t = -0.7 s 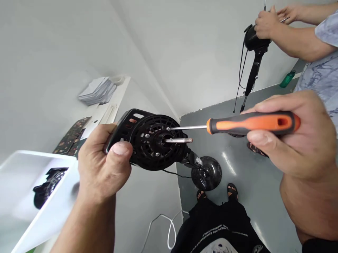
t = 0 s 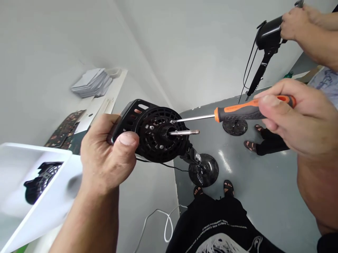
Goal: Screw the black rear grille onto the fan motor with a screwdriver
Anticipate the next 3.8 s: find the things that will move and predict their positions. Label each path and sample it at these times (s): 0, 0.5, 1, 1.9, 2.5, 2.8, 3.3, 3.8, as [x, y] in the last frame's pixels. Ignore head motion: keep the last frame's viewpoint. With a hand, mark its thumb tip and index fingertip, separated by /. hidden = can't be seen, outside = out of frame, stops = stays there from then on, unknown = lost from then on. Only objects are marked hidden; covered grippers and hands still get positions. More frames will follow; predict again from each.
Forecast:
orange and black screwdriver: [238, 112] [238, 114] [234, 115] [230, 116] [239, 108] [233, 110] [239, 109] [235, 106]
left hand: [135, 136]/[130, 131] [137, 135]/[130, 131] [136, 135]/[131, 130] [134, 136]/[134, 128] [134, 136]/[138, 125] [140, 130]/[134, 130] [144, 123]/[141, 130] [142, 123]/[141, 128]
right hand: [256, 110]/[260, 109] [248, 115]/[254, 109] [244, 114]/[255, 108] [249, 106]/[259, 104] [253, 114]/[262, 79] [250, 101]/[263, 93] [263, 90]/[275, 92] [255, 81]/[266, 96]

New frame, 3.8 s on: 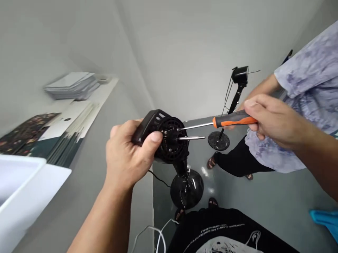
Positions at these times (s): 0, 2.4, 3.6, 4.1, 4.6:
orange and black screwdriver: [227, 121] [229, 130] [226, 125] [223, 125] [227, 124]
right hand: [239, 107]/[245, 116] [233, 136]/[244, 110] [234, 132]/[241, 112] [234, 124]/[236, 119] [234, 126]/[239, 111]

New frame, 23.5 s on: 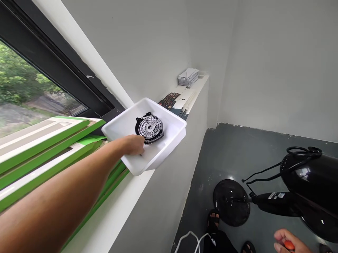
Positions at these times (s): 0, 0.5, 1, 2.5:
orange and black screwdriver: hidden [233, 212] [173, 184] outside

